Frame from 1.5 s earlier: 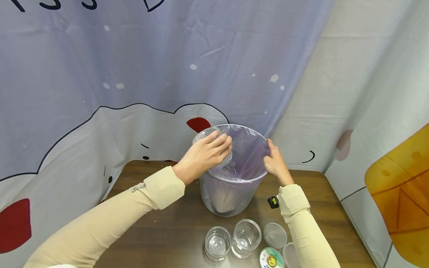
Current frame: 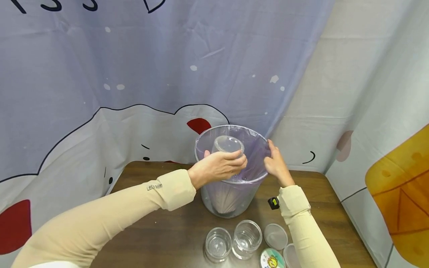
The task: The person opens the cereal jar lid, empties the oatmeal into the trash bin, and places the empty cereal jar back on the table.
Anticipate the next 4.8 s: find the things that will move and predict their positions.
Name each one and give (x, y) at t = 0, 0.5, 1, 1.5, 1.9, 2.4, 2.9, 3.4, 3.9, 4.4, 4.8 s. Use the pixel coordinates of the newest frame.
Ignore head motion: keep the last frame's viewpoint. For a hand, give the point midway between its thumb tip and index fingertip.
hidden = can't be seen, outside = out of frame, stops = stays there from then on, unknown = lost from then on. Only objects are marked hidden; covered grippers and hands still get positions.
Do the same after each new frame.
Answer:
clear plastic cereal jar: (229, 153) (229, 153) (229, 152) (229, 151) (223, 149) (219, 150) (220, 152) (218, 152) (218, 151) (218, 150) (214, 149)
left hand: (222, 153) (221, 154) (222, 153) (224, 151) (232, 152) (226, 150) (220, 149) (214, 147) (213, 150) stops

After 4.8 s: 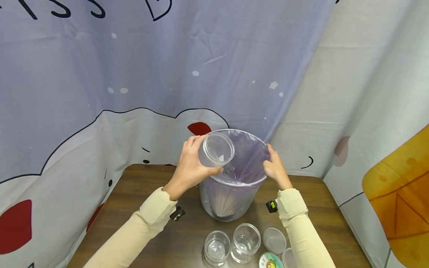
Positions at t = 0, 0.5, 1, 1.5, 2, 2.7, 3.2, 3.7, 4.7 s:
clear plastic cereal jar: (215, 151) (209, 153) (203, 161) (195, 168) (187, 175) (182, 185) (182, 197) (184, 210) (184, 232)
left hand: (214, 152) (209, 153) (203, 160) (195, 167) (187, 174) (183, 184) (183, 196) (184, 209) (185, 230)

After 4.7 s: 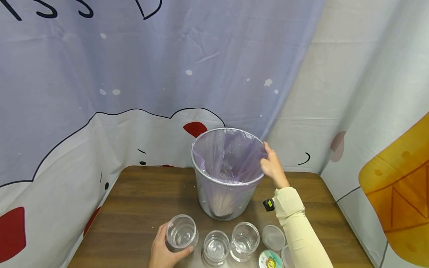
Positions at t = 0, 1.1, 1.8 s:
clear plastic cereal jar: (182, 234) (187, 244) (188, 245)
left hand: (183, 232) (186, 241) (187, 244)

